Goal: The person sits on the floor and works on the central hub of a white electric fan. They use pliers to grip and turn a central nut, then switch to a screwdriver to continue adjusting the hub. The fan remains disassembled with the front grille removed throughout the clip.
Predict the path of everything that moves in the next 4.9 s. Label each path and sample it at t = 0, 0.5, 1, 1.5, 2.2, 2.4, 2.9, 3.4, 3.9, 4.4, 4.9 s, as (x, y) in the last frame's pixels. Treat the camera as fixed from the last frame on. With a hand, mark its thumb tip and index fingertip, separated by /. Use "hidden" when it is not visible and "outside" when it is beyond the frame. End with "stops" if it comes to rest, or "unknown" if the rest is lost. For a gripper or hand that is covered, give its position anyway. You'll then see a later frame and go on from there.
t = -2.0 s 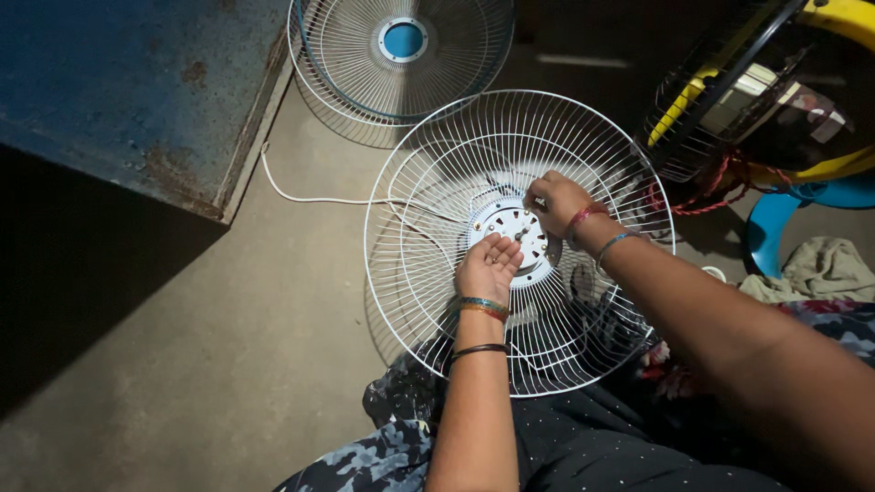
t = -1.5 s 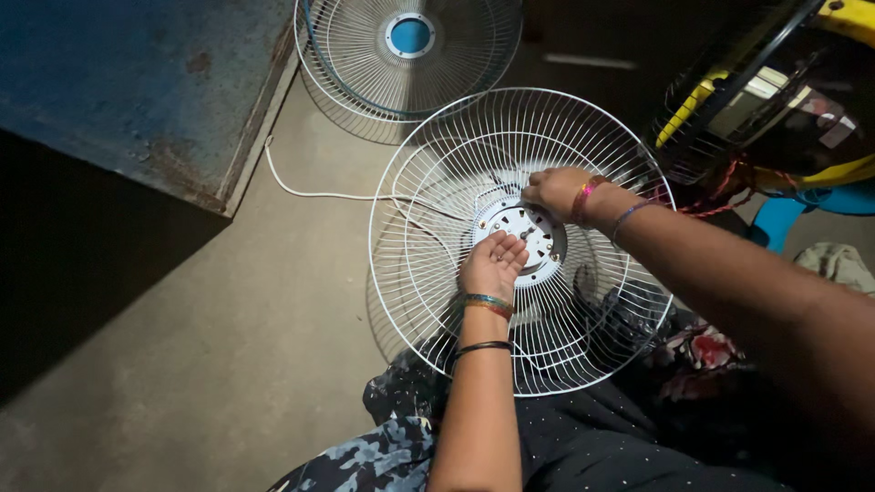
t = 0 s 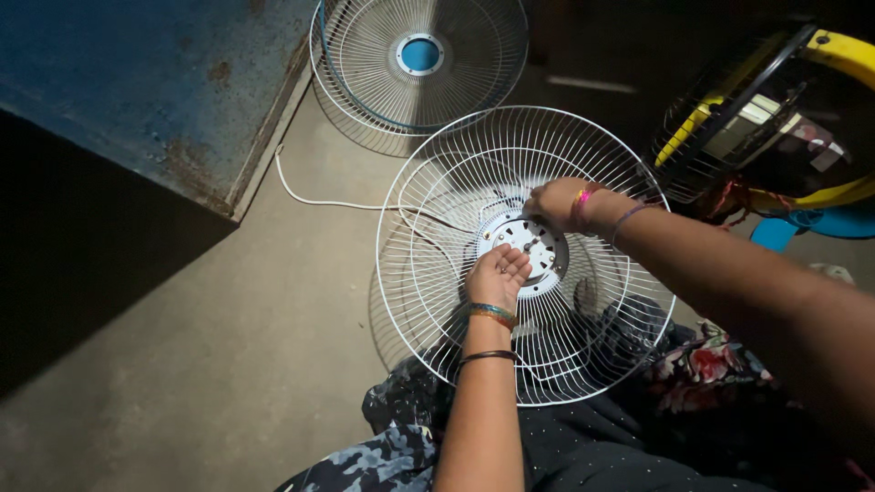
small metal nut: (500, 272) (491, 273) (479, 269) (483, 271) (504, 256) (507, 255) hidden hidden hidden hidden hidden
left hand: (497, 251)/(507, 247) (491, 246)/(497, 248) (476, 244)/(485, 245) (478, 246)/(487, 247) (500, 234)/(509, 234) (505, 237)/(512, 229) (470, 263)/(468, 252) (478, 259)/(477, 245) (459, 249)/(463, 248) (472, 255)/(467, 244) (479, 263)/(477, 257)
right hand: (541, 223)/(527, 212) (543, 218)/(544, 209) (549, 232)/(538, 211) (544, 221)/(545, 210) (573, 207)/(567, 188) (682, 194)/(692, 188) (627, 275)/(629, 275) (625, 270)/(627, 269) (686, 225)/(690, 220) (581, 250)/(580, 246) (520, 264)/(522, 260)

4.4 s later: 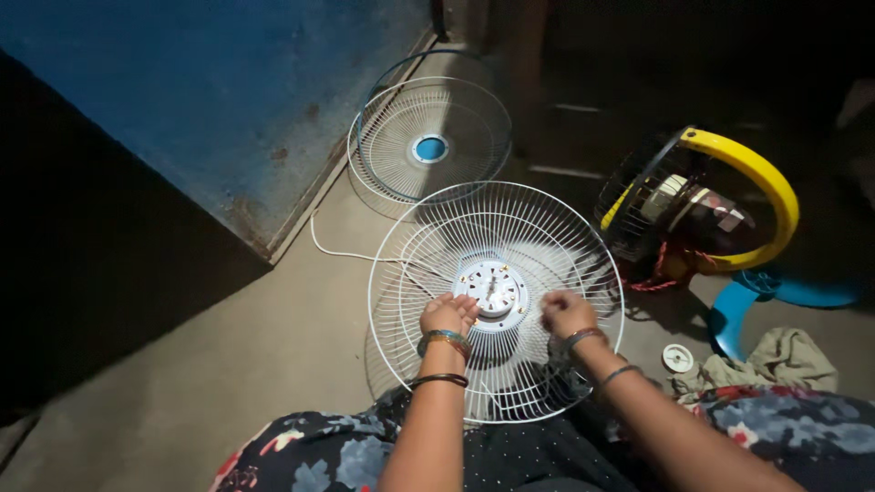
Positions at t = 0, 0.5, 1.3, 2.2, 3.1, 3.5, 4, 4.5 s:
small screwdriver: hidden (493, 315) (494, 313) (482, 318) (491, 337) (484, 324) (483, 306) (487, 303)
left hand: (453, 304)/(450, 296) (462, 315)/(461, 310) (468, 312)/(466, 306) (469, 305)/(469, 311) (478, 322)/(487, 331) (471, 317)/(475, 320) (466, 316)/(467, 316) (474, 314)/(480, 310)
right hand: (543, 304)/(543, 301) (493, 315)/(496, 312) (492, 313)/(497, 313) (484, 318)/(485, 306) (489, 351)/(488, 346) (485, 329)/(487, 322) (482, 314)/(486, 308) (489, 314)/(490, 309)

